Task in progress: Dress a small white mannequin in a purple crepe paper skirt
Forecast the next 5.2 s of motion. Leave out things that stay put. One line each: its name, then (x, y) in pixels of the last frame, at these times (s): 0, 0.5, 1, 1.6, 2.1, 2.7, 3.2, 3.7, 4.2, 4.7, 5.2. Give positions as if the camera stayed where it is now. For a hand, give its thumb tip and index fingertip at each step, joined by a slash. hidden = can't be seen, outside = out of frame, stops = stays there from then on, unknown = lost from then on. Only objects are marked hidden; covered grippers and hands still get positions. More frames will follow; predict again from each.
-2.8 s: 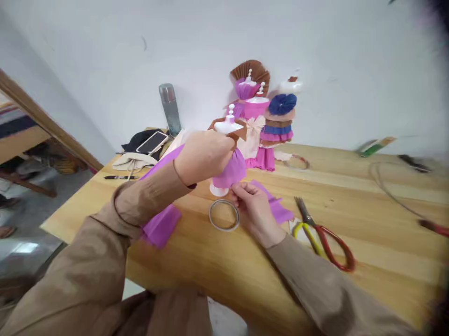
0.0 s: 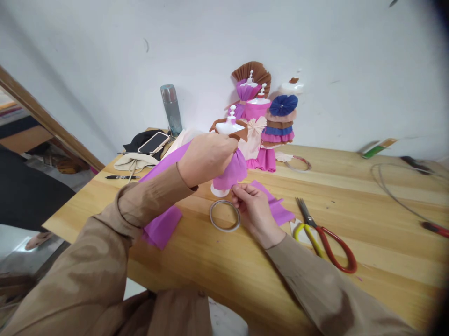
small purple crepe paper piece: (231, 172) (231, 172) (231, 172) (231, 172) (231, 172) (227, 175) (243, 182) (280, 188) (264, 192) (259, 198) (253, 204)
left hand: (225, 150)/(226, 150) (225, 149)/(227, 149) (225, 148)/(224, 151) (225, 149)/(224, 152) (226, 149)/(227, 151) (217, 155)/(217, 162) (234, 168)/(229, 172) (264, 183)/(252, 188) (259, 179)/(252, 182) (262, 179)/(257, 178) (264, 183)/(260, 180)
right hand: (231, 185)/(235, 192) (232, 185)/(235, 193) (232, 184)/(234, 192) (231, 185)/(234, 192) (230, 185)/(234, 193) (239, 186)/(244, 193) (276, 180)/(283, 186) (310, 163)/(315, 161) (272, 177)/(276, 174) (292, 169)/(286, 171) (263, 190)/(265, 190)

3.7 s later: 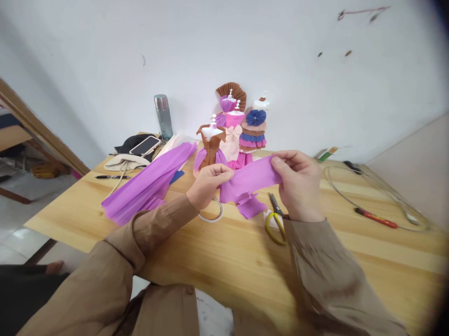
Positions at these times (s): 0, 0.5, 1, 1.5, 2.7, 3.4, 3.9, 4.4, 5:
small purple crepe paper piece: (250, 177) (239, 181) (234, 184) (229, 188) (231, 192) (235, 202) (231, 196) (233, 192) (239, 181)
left hand: (238, 173)/(230, 178) (233, 168)/(230, 173) (235, 169)/(233, 170) (235, 169)/(234, 170) (242, 172)/(240, 179) (247, 185)/(241, 186) (244, 184)/(231, 192) (239, 167)/(236, 189) (246, 188)/(241, 185)
right hand: (270, 159)/(273, 158) (245, 170)/(249, 169) (257, 162)/(254, 164) (236, 177)/(238, 178) (244, 176)/(244, 176) (247, 174)/(245, 176) (247, 173)/(246, 174) (248, 171)/(251, 171) (253, 168)/(253, 168)

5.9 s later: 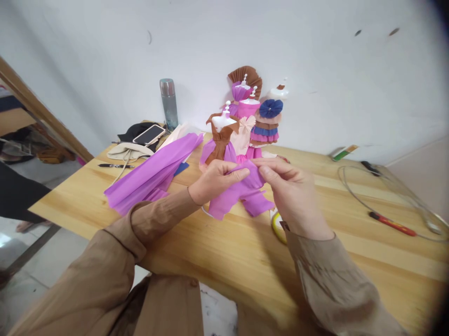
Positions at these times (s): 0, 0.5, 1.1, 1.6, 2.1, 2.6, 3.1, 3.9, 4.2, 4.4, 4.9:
small purple crepe paper piece: (240, 186) (235, 187) (238, 184) (235, 184) (235, 182) (234, 183) (235, 189) (241, 193) (241, 191) (242, 193) (243, 203)
scissors with red and yellow handles: (279, 225) (279, 225) (279, 225) (304, 211) (309, 223) (290, 221) (286, 216) (287, 217) (289, 220) (289, 223) (287, 226)
right hand: (257, 166)/(253, 167) (250, 174)/(254, 181) (289, 194)/(290, 192) (297, 209)/(298, 200) (318, 229)/(287, 210) (333, 232)/(272, 225) (324, 224)/(264, 220) (318, 222)/(268, 221) (299, 222)/(273, 226) (308, 227)/(272, 227) (313, 230)/(268, 228)

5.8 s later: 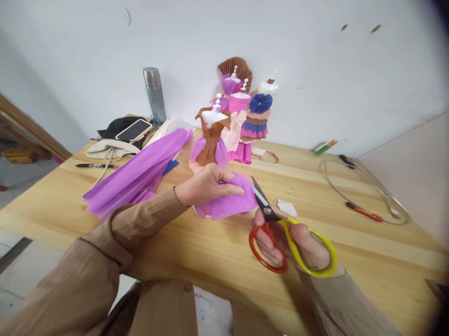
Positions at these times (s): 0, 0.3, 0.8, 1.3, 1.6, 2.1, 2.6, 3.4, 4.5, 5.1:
small purple crepe paper piece: (232, 199) (231, 203) (225, 196) (226, 197) (226, 190) (230, 187) (255, 168) (260, 159) (236, 187) (232, 187)
scissors with red and yellow handles: (276, 224) (271, 218) (266, 209) (253, 215) (252, 215) (247, 225) stops
left hand: (246, 190)/(222, 194) (247, 201)/(218, 197) (238, 186)/(229, 194) (236, 188)/(227, 194) (231, 182)/(227, 189) (232, 186)/(233, 188) unknown
right hand: (296, 227)/(258, 227) (290, 221)/(255, 226) (251, 205)/(259, 209) (247, 212)/(247, 206) (245, 211)/(252, 206) (243, 193)/(245, 197) (261, 167)/(265, 166) (264, 162)/(271, 164) (226, 178)/(228, 174) (236, 164)/(215, 178)

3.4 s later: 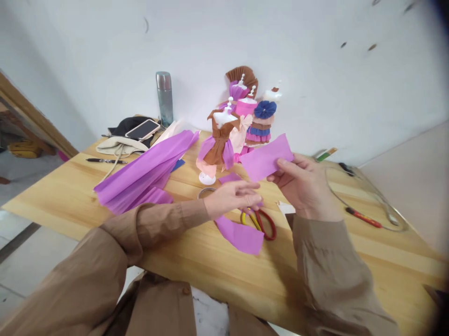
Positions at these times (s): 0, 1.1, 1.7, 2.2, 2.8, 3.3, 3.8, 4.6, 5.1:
small purple crepe paper piece: (267, 159) (243, 184) (240, 183) (221, 165) (218, 160) (218, 158) (215, 156) (233, 189) (248, 188)
long purple crepe paper offcut: (241, 235) (241, 235) (241, 235) (241, 235) (241, 235) (241, 235) (239, 240) (225, 220) (225, 220)
left hand: (266, 201)/(263, 194) (235, 173)/(228, 176) (231, 168)/(227, 170) (210, 154)/(201, 159) (204, 151)/(194, 150) (204, 151)/(196, 154) (202, 149)/(197, 153) (226, 177)/(219, 182) (207, 193)/(211, 199)
right hand: (271, 161)/(277, 163) (234, 175)/(236, 172) (245, 161)/(223, 175) (223, 177)/(229, 186) (218, 179)/(217, 182) (217, 181)/(214, 183) (239, 230)/(237, 228) (244, 180)/(241, 169) (248, 177)/(253, 177)

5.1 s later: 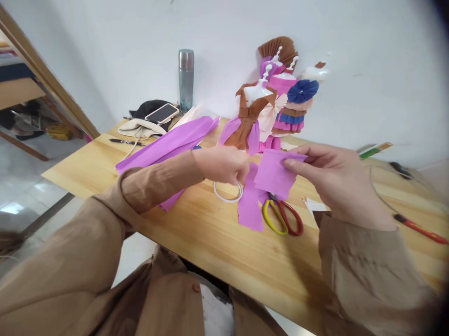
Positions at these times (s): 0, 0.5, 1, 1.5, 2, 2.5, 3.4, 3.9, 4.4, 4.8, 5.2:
small purple crepe paper piece: (278, 173) (300, 204) (267, 205) (293, 203) (283, 209) (284, 216) (260, 206) (256, 207) (263, 204) (262, 206) (257, 195)
thin white tape roll: (228, 189) (244, 183) (239, 181) (261, 158) (244, 162) (245, 169) (240, 179) (241, 187) (242, 177) (244, 183) (242, 177)
left hand: (226, 177)/(232, 183) (232, 192)/(228, 190) (225, 183)/(222, 182) (220, 173)/(235, 170) (221, 170)/(229, 179) (226, 175)/(231, 185) (223, 168)/(225, 162) (235, 191)/(231, 195) (234, 185)/(228, 191) (233, 183)/(229, 193) (237, 191)/(229, 192)
right hand: (280, 161)/(286, 161) (285, 187)/(288, 193) (262, 196)/(265, 200) (296, 184)/(290, 187) (278, 186)/(277, 189) (273, 192)/(272, 191) (260, 203)/(262, 211) (256, 202)/(258, 211) (264, 198)/(269, 202) (252, 195)/(256, 188) (253, 186)/(261, 185)

